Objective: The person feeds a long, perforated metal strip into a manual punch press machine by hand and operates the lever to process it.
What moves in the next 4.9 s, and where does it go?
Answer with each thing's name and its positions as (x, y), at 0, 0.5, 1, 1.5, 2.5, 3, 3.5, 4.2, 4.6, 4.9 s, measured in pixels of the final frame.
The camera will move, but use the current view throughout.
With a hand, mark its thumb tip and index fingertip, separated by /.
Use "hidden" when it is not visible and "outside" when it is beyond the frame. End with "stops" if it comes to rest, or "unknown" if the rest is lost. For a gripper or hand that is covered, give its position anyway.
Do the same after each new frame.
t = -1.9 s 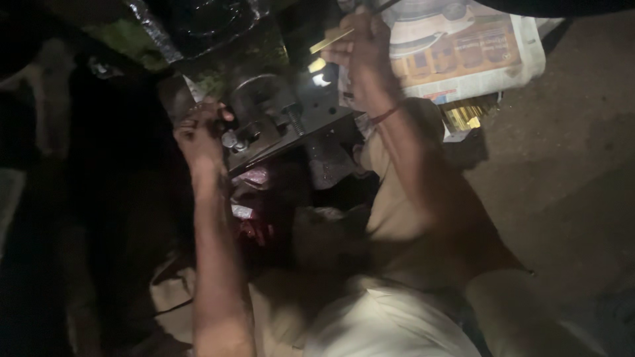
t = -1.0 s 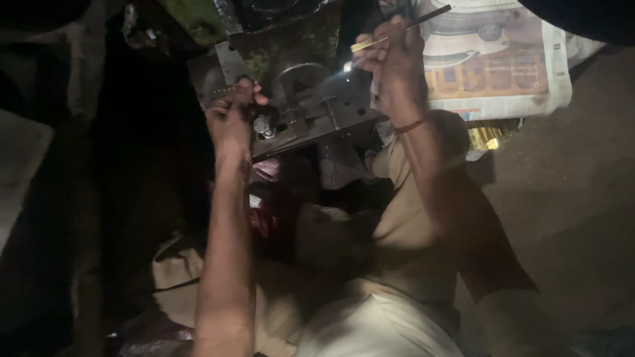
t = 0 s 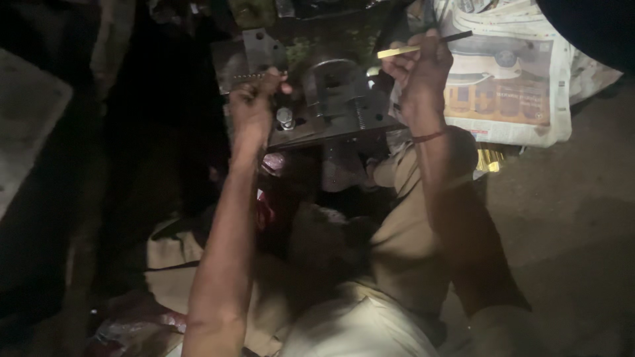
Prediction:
long perforated brass strip: (355, 59) (351, 59) (341, 62) (341, 60) (339, 58) (334, 59) (321, 60) (313, 63) stops
left hand: (272, 74)/(282, 89) (270, 72)/(283, 87) (264, 73)/(275, 82) (201, 174)/(182, 152) (50, 86)/(24, 78) (116, 127)/(93, 108) (215, 69)/(226, 65) (235, 74)/(253, 79) (233, 72)/(253, 78) (246, 71)/(260, 82)
right hand: (434, 31)/(415, 41) (431, 31)/(412, 41) (435, 30)/(416, 40) (428, 29)/(413, 39) (428, 27)/(411, 38) (421, 31)/(409, 40) (419, 26)/(405, 39) (423, 25)/(405, 35) (420, 25)/(405, 39) (416, 30)/(401, 38)

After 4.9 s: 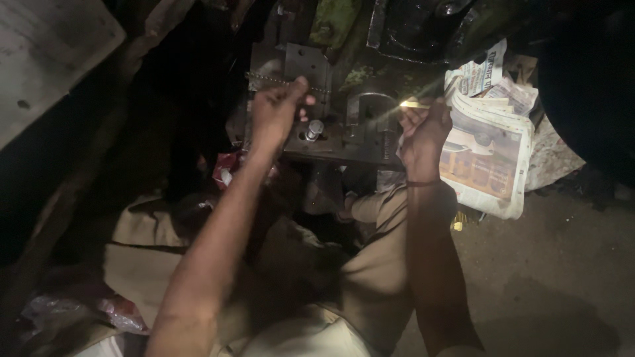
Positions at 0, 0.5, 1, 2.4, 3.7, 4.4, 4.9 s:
long perforated brass strip: (349, 95) (347, 98) (345, 96) (335, 95) (330, 97) (324, 96) (321, 95)
left hand: (299, 82)/(305, 96) (305, 84)/(312, 93) (302, 83)/(310, 89) (305, 83)/(313, 103) (314, 87)/(319, 106) (305, 88)/(313, 103) (314, 87)/(318, 106)
right hand: (440, 100)/(426, 102) (436, 99)/(422, 101) (441, 101)/(423, 103) (437, 105)/(428, 102) (429, 105)/(413, 108) (428, 105)/(411, 108) (423, 109)/(413, 109)

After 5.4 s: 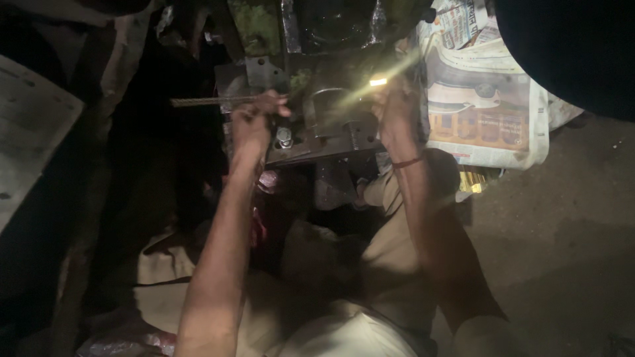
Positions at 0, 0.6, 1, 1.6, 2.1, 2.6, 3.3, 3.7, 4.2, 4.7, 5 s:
long perforated brass strip: (282, 95) (276, 96) (275, 97) (273, 97) (270, 100) (268, 100) (264, 99) (259, 100) (257, 100) (254, 99) (250, 100)
left hand: (271, 94)/(282, 111) (264, 99)/(275, 107) (264, 96)/(267, 111) (272, 95)/(284, 108) (266, 97)/(277, 111) (264, 96)/(262, 110) (272, 95)/(270, 89) (268, 93)/(278, 105) (263, 97)/(270, 106) (273, 99)/(281, 106) (268, 96)/(275, 105)
right hand: (393, 74)/(384, 75) (388, 73)/(378, 79) (389, 73)/(379, 79) (386, 74)/(376, 80) (379, 74)/(379, 79) (375, 76)/(371, 88) (374, 79)/(368, 92) (373, 77)/(371, 88) (373, 81)/(369, 89) stops

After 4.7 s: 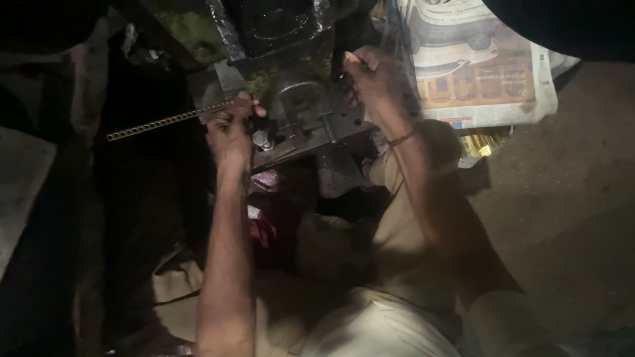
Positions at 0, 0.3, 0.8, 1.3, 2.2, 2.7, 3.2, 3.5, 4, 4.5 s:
long perforated brass strip: (227, 103) (223, 105) (220, 109) (219, 108) (215, 112) (210, 112) (206, 112) (207, 113) (203, 114) (200, 123)
left hand: (245, 99)/(257, 105) (240, 98)/(250, 105) (237, 102)/(250, 114) (244, 100)/(254, 113) (236, 98)/(249, 112) (235, 99)/(249, 111) (243, 98)/(249, 102) (241, 97)/(253, 107) (236, 100)/(247, 109) (238, 105)/(243, 120)
right hand: (345, 57)/(344, 65) (344, 58)/(341, 67) (340, 66)/(339, 72) (341, 63)/(340, 75) (338, 65)/(340, 72) (337, 68)/(339, 77) (340, 68)/(343, 76) (336, 71)/(334, 78) (335, 74)/(340, 75) (332, 81)/(335, 81)

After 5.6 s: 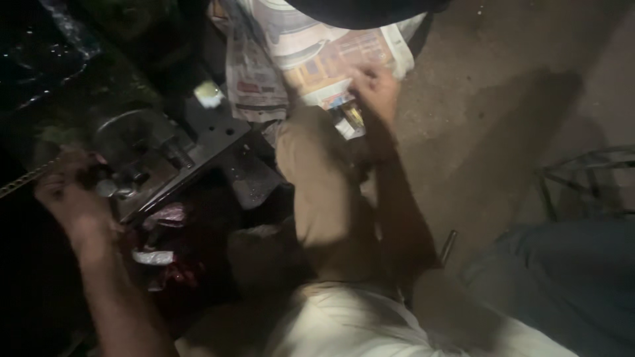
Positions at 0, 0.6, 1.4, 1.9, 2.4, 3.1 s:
long perforated brass strip: (22, 181) (37, 161) (37, 158) (28, 163) stops
left hand: (84, 165)/(59, 164) (62, 151)/(53, 151) (54, 149)/(63, 151) (49, 149)/(58, 154) (55, 152)/(75, 155) (51, 151)/(81, 154)
right hand: (346, 77)/(345, 70) (360, 127)/(358, 125) (371, 124)/(374, 122) (374, 118)/(374, 115) stops

